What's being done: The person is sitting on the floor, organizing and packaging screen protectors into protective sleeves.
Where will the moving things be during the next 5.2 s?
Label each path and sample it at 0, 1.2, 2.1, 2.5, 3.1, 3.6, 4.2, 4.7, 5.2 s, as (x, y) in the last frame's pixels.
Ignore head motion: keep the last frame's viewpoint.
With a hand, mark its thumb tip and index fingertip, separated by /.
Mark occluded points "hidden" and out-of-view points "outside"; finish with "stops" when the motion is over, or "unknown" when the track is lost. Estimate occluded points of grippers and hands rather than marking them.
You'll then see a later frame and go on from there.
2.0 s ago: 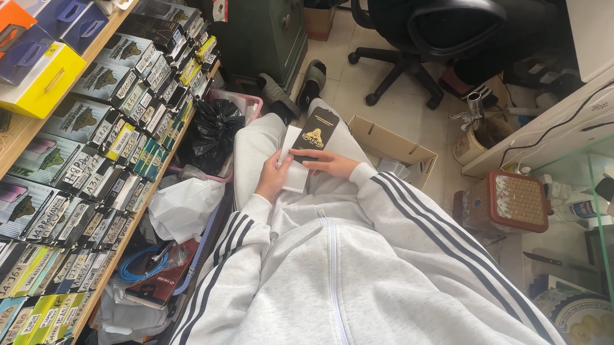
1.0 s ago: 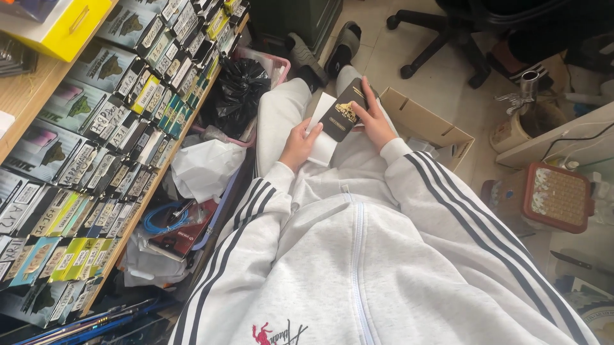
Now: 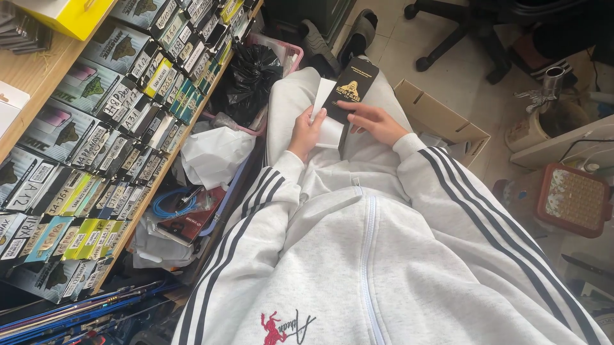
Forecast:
black screen protector with gold logo: (350, 90) (361, 97) (359, 97) (352, 89) (357, 99) (362, 100) (364, 99) (383, 86) (381, 79)
white protective sleeve: (327, 115) (333, 121) (332, 119) (326, 109) (332, 120) (335, 121) (341, 127) stops
left hand: (327, 108)/(328, 105) (335, 113)/(338, 112) (331, 112)/(335, 112) (325, 106)/(328, 103) (333, 112)/(337, 111) (334, 115)/(336, 116) (343, 118)/(345, 119) (333, 117)/(335, 123) (338, 118)/(340, 123)
right hand: (348, 115)/(340, 102) (352, 107)/(349, 87) (363, 95)/(366, 74) (343, 120)/(334, 110) (366, 95)/(376, 70) (355, 104)/(353, 85) (362, 99)/(361, 90) (379, 87)/(380, 86) (377, 84)/(382, 84)

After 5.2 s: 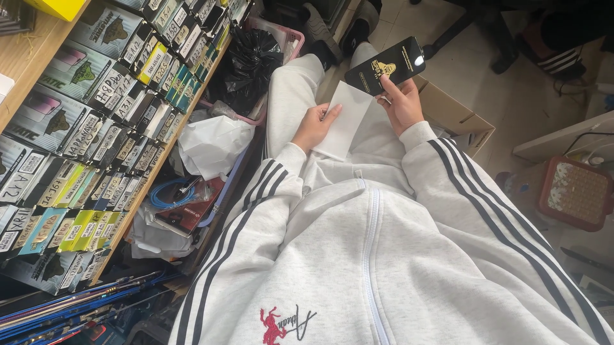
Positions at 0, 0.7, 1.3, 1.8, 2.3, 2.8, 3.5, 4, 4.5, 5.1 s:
black screen protector with gold logo: (385, 68) (364, 82) hidden hidden hidden hidden hidden hidden hidden hidden
white protective sleeve: (342, 120) (343, 121) (342, 108) (353, 111) (355, 118) (359, 107) (358, 104) (347, 92) hidden hidden
stack of white sleeved screen protectors: hidden hidden (431, 128) (431, 128) (432, 124) (434, 119) (440, 113) (462, 65) (371, 35) (366, 51)
left hand: (339, 108)/(341, 113) (341, 106)/(347, 112) (336, 94)/(342, 102) (349, 103)/(347, 113) (347, 112)/(343, 122) (353, 103)/(348, 111) (356, 98)/(357, 105) (348, 80)/(361, 95) (360, 83)/(369, 102) (362, 108)/(369, 114)
right hand: (381, 72)/(386, 73) (370, 84)/(379, 58) (382, 70)/(374, 60) (438, 154)/(446, 161) (425, 151)/(435, 161) (423, 146)/(433, 148) (436, 146)/(445, 140) (494, 92)/(500, 88) (387, 104)/(381, 102) (409, 128)/(406, 124)

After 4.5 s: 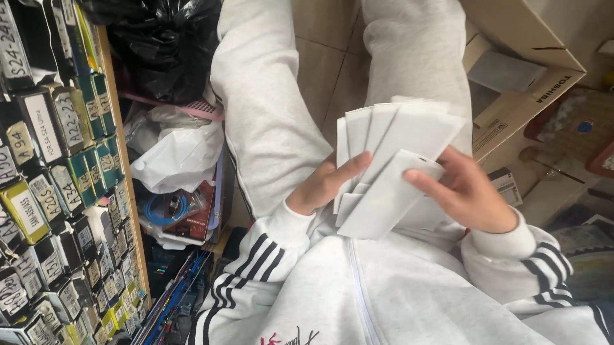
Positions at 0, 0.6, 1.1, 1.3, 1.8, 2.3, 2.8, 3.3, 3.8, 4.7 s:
stack of white sleeved screen protectors: (395, 165) (382, 184) (390, 179) (385, 168) (375, 138) (369, 118) (402, 91) (404, 92) (392, 113) (297, 208)
white sleeved screen protector packet: (506, 73) (506, 73) (506, 73) (506, 73) (494, 68) (479, 62) (468, 60) (460, 72) (482, 65) (438, 132)
left hand: (369, 155)/(384, 140) (372, 176)/(383, 177) (389, 202)/(404, 195) (388, 195)/(418, 154) (362, 179)/(400, 140) (348, 127)/(370, 100) (374, 135)/(386, 102) (374, 142)/(388, 112) (359, 145)/(379, 106) (337, 145)/(339, 110)
right hand: (413, 177)/(404, 150) (441, 205)/(437, 187) (443, 142)/(454, 142) (510, 81)/(510, 77) (502, 79)/(528, 75) (457, 90)/(467, 91) (464, 78)/(487, 49) (454, 61)/(474, 64) (488, 70)/(496, 70) (433, 153)/(458, 153)

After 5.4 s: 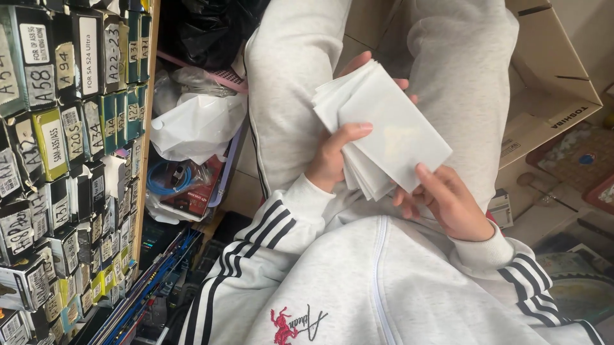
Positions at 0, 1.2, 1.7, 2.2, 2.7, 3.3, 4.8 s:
stack of white sleeved screen protectors: (357, 134) (395, 143) (422, 118) (427, 116) (423, 113) (425, 121) (257, 141)
silver and black tempered glass retail box: hidden (473, 70) (473, 70) (473, 70) (458, 75) (497, 87) (347, 115)
left hand: (373, 124)/(375, 65) (426, 175)/(400, 104) (427, 103)/(410, 75) (431, 99)/(414, 71) (425, 101)/(411, 73) (431, 117)/(421, 76) (265, 146)/(195, 118)
right hand: (416, 167)/(396, 190) (441, 149)/(405, 126) (478, 81)/(477, 85) (437, 66)/(441, 68) (445, 81)/(452, 88) (507, 87)/(503, 95) (372, 106)/(360, 119)

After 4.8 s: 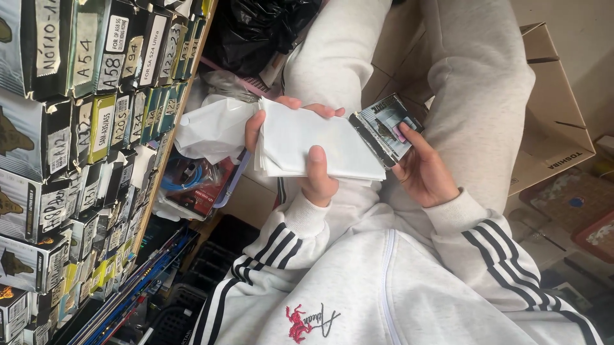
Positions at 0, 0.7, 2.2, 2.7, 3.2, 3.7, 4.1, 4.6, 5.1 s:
stack of white sleeved screen protectors: (317, 142) (313, 139) (339, 120) (416, 111) (416, 111) (401, 119) hidden hidden hidden
silver and black tempered glass retail box: (386, 129) (379, 133) (384, 165) (415, 148) (413, 151) (407, 159) (409, 160) (400, 164) (396, 169)
left hand: (324, 148)/(262, 114) (317, 138)/(267, 87) (356, 118)/(326, 74) (392, 150)/(396, 104) (410, 155)/(415, 108) (368, 115)/(383, 87) (382, 120)/(394, 110) (392, 124)/(400, 118) (386, 129)/(392, 131)
right hand: (406, 123)/(392, 135) (383, 129)/(403, 114) (378, 195)/(369, 127) (426, 152)/(408, 110) (428, 145)/(401, 114) (438, 141)/(392, 131) (446, 130)/(399, 128) (434, 125)/(423, 106) (434, 123)/(419, 120)

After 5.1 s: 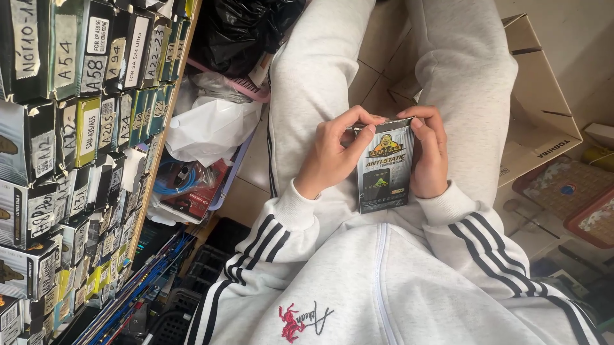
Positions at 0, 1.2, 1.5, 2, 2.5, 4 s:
silver and black tempered glass retail box: (384, 165) (383, 171) (387, 158) (388, 158) (391, 143) (477, 108)
left hand: (372, 126)/(378, 128) (384, 134)/(390, 129) (378, 122)/(381, 107) (385, 127)/(387, 108) (377, 140)/(373, 114) (375, 100)/(362, 77)
right hand: (420, 119)/(405, 116) (411, 114)/(404, 122) (395, 123)/(404, 104) (398, 124)/(412, 102) (448, 137)/(398, 120) (468, 109)/(475, 90)

